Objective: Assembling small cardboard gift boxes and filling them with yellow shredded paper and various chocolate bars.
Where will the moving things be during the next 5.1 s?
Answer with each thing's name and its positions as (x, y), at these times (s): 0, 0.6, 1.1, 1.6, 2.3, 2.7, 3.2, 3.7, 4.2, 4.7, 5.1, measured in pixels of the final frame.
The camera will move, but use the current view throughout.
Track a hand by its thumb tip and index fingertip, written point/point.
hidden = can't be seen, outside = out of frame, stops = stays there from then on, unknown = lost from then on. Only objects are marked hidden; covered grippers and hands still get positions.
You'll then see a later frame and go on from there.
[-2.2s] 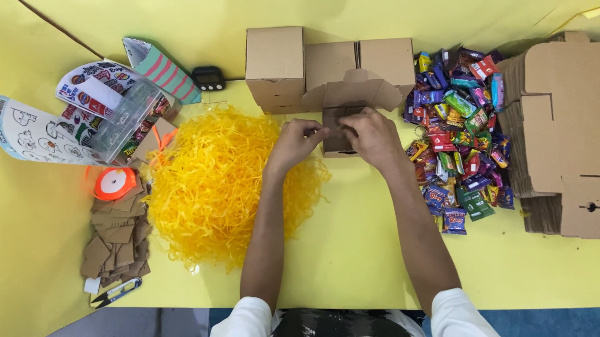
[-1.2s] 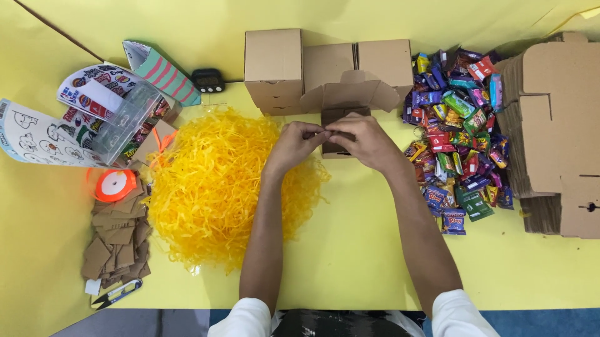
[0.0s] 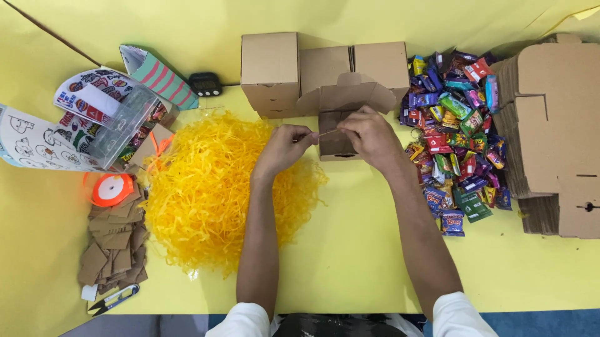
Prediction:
left hand: (316, 138)/(319, 142) (322, 137)/(324, 141) (320, 139)/(324, 142) (319, 143)/(323, 145) (315, 139)/(318, 141) (323, 139)/(326, 141) (325, 138)/(327, 140) stops
right hand: (344, 130)/(336, 132) (334, 136)/(323, 133) (325, 138)/(317, 134) (344, 122)/(330, 115) (341, 132)/(332, 127) (328, 139)/(319, 130) (338, 133)/(330, 127) (334, 136)/(323, 129) (340, 133)/(330, 124) (339, 134)/(331, 126) (338, 135)/(330, 133)

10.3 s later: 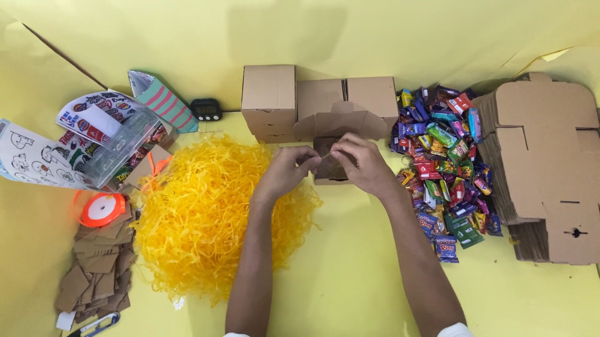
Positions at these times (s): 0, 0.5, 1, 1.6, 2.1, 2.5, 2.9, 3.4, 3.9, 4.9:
yellow shredded paper strand: (325, 156) (328, 156) (336, 163) (342, 167) (342, 167) (342, 167) hidden hidden hidden hidden
yellow shredded paper strand: hidden hidden hidden hidden (287, 195) (301, 175) (304, 161) (301, 165) (301, 167) (304, 171)
left hand: (319, 160)/(323, 160) (320, 156)/(323, 152) (311, 150)/(314, 150) (297, 140)/(302, 149) (301, 143)/(305, 151) (304, 163)/(310, 169) (302, 162)/(308, 164) (299, 157)/(301, 160) (286, 140)/(291, 145) (284, 136)/(288, 141)
right hand: (334, 152)/(326, 152) (339, 157)/(335, 156) (341, 161)/(338, 161) (293, 208)/(290, 199) (293, 208)/(290, 202) (294, 183)/(294, 189) (306, 164)/(303, 167) (305, 171)/(304, 174) (306, 169)/(301, 168) (305, 168)/(302, 170)

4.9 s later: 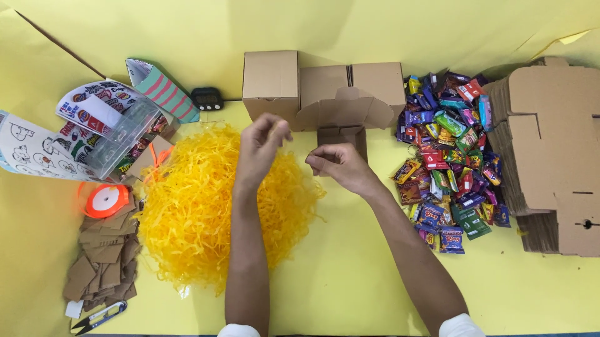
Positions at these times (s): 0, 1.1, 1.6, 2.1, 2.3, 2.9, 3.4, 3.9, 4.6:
yellow shredded paper strand: (307, 162) (303, 163) (307, 155) (305, 160) (305, 161) (310, 154) (310, 150) (302, 167) (295, 181)
left hand: (286, 126)/(289, 131) (272, 123)/(278, 133) (300, 159)/(301, 158) (296, 165)/(295, 170) (295, 167)/(298, 168) (261, 151)/(265, 146) (306, 150)/(307, 152) (265, 116)/(268, 125) (277, 143)/(279, 152)
right hand: (308, 159)/(304, 162) (305, 163)/(301, 160) (310, 154)/(307, 156) (309, 158)/(310, 160) (309, 154)/(310, 156) (311, 152)/(310, 153) (312, 152)/(310, 150) (303, 166)/(298, 163) (295, 183)/(292, 185)

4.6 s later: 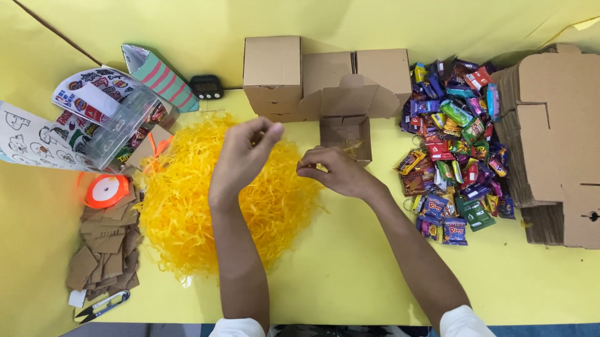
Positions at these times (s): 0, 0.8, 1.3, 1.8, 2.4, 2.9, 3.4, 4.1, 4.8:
yellow shredded paper strand: (298, 171) (305, 153) (310, 147) (339, 133) (339, 141) (345, 139) (338, 138) (330, 141) (338, 138)
left hand: (280, 132)/(282, 141) (295, 148)/(301, 134) (297, 143)/(300, 149) (325, 146)/(325, 154) (337, 150)/(341, 150) (337, 145)/(338, 145) (335, 143)/(338, 143) (323, 145)/(325, 147) (328, 139)/(330, 142)
right hand: (298, 173)/(295, 175) (306, 152)/(309, 164) (315, 148)/(312, 156) (351, 127)/(345, 126) (349, 149)/(330, 137) (354, 141)/(349, 144) (347, 146)/(334, 130) (346, 138)/(337, 135) (350, 139)/(346, 137)

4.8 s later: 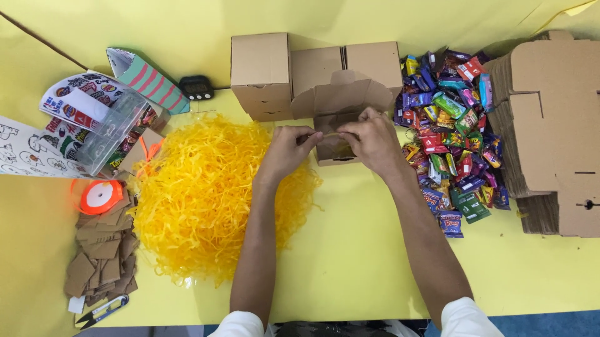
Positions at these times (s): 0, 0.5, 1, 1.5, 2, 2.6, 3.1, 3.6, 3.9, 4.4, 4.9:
right hand: (343, 135)/(338, 134) (337, 138)/(327, 130) (328, 138)/(318, 126) (334, 134)/(331, 135) (333, 138)/(323, 135) (333, 139)/(322, 135) (342, 128)/(328, 119) (338, 131)/(329, 129) (339, 127)/(331, 122) (339, 131)/(332, 130) (336, 132)/(330, 127)

